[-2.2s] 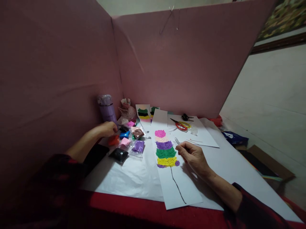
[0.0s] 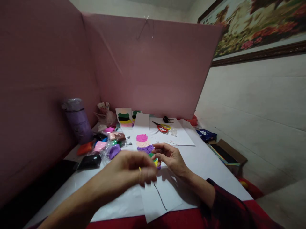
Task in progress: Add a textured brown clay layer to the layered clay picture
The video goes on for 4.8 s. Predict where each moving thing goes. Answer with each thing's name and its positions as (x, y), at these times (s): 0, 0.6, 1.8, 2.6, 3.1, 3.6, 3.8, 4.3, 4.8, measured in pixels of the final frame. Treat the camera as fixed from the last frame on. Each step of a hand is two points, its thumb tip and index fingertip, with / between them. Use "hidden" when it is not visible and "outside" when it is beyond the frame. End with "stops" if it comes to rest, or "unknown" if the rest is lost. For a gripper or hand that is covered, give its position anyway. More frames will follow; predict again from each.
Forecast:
piece of brown clay: hidden hidden hidden (149, 154) (148, 147) (150, 152) (149, 153) (148, 150) (149, 152)
left hand: (158, 160)/(157, 162) (155, 152)/(149, 151) (152, 150)/(149, 154) (152, 151)/(148, 151) (146, 146)/(143, 147) (152, 151)/(150, 154) (152, 151)/(149, 154) (148, 146)/(145, 149) (152, 150)/(149, 153)
right hand: (154, 154)/(153, 147) (150, 158)/(148, 152) (153, 155)/(150, 152) (151, 155)/(150, 153) (153, 147)/(156, 148) (149, 156)/(149, 153) (149, 154)/(150, 154) (152, 147)/(153, 148) (148, 156)/(150, 153)

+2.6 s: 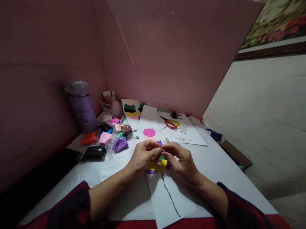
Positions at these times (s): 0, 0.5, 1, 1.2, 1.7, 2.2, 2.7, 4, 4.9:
piece of brown clay: (162, 151) (161, 143) (162, 149) (162, 150) (161, 146) (162, 149) (161, 140) (163, 150) (164, 149)
left hand: (167, 148)/(160, 148) (159, 142)/(154, 143) (167, 149)/(162, 151) (167, 149)/(161, 151) (161, 143)/(157, 145) (167, 148)/(161, 150) (157, 136)/(151, 137) (168, 150)/(164, 149) (168, 150)/(164, 146)
right hand: (163, 152)/(162, 150) (166, 144)/(168, 145) (161, 153)/(160, 150) (162, 152)/(162, 151) (165, 144)/(165, 144) (160, 153)/(162, 150) (170, 143)/(172, 143) (163, 152)/(163, 150) (165, 148)/(165, 149)

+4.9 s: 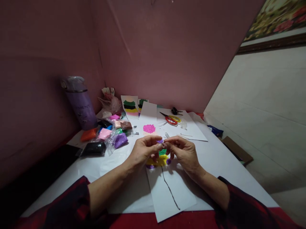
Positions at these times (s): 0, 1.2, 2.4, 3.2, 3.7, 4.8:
left hand: (167, 145)/(164, 140) (166, 144)/(160, 147) (166, 145)/(157, 143) (162, 139)/(160, 139) (165, 142)/(162, 142) (165, 144)/(161, 145)
right hand: (164, 142)/(165, 144) (161, 149)/(162, 144) (162, 145)/(163, 144) (166, 138)/(166, 137) (164, 144)/(160, 142) (162, 146)/(163, 144)

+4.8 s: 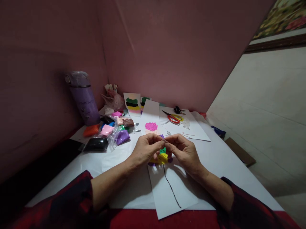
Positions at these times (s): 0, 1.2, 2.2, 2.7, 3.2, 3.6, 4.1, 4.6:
piece of brown clay: (164, 141) (164, 142) (152, 135) (155, 136) (155, 135) (164, 140) (165, 142) (167, 144)
left hand: (168, 142)/(163, 143) (167, 143)/(163, 143) (151, 133)/(146, 134) (155, 136)/(152, 136) (155, 134)/(153, 135) (164, 139)/(162, 139) (168, 145)/(166, 144) (171, 146)/(166, 145)
right hand: (164, 144)/(165, 142) (164, 143)/(166, 143) (177, 131)/(175, 134) (178, 130)/(175, 137) (180, 139)/(177, 139) (165, 143)/(163, 141) (165, 144)/(168, 142) (167, 147)/(168, 144)

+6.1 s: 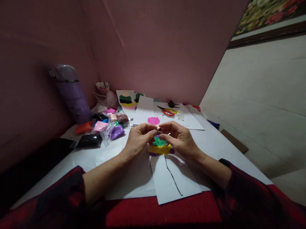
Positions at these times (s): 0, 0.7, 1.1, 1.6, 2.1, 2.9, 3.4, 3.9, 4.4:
piece of brown clay: (159, 131) (161, 133) (160, 124) (162, 131) (162, 128) (161, 129) (162, 131) (161, 127) (160, 130)
left hand: (161, 130)/(158, 130) (164, 134)/(158, 135) (155, 125)/(153, 126) (165, 132)/(162, 130) (162, 129)/(158, 129) (165, 131)/(162, 128) (163, 132)/(160, 133) (164, 130)/(160, 126) (163, 132)/(163, 130)
right hand: (158, 134)/(159, 128) (162, 134)/(162, 132) (168, 124)/(169, 124) (163, 131)/(162, 129) (166, 128)/(168, 128) (161, 134)/(164, 129) (162, 133)/(164, 132) (163, 128)/(163, 127) (160, 131)/(162, 130)

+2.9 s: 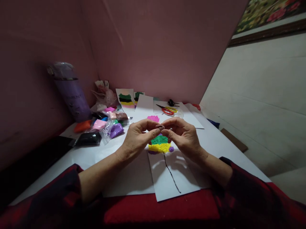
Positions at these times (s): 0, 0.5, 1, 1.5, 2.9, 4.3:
right hand: (160, 132)/(162, 127) (161, 131)/(163, 129) (161, 126)/(162, 125) (159, 129)/(161, 129) (162, 127)/(159, 129) (158, 130)/(159, 128)

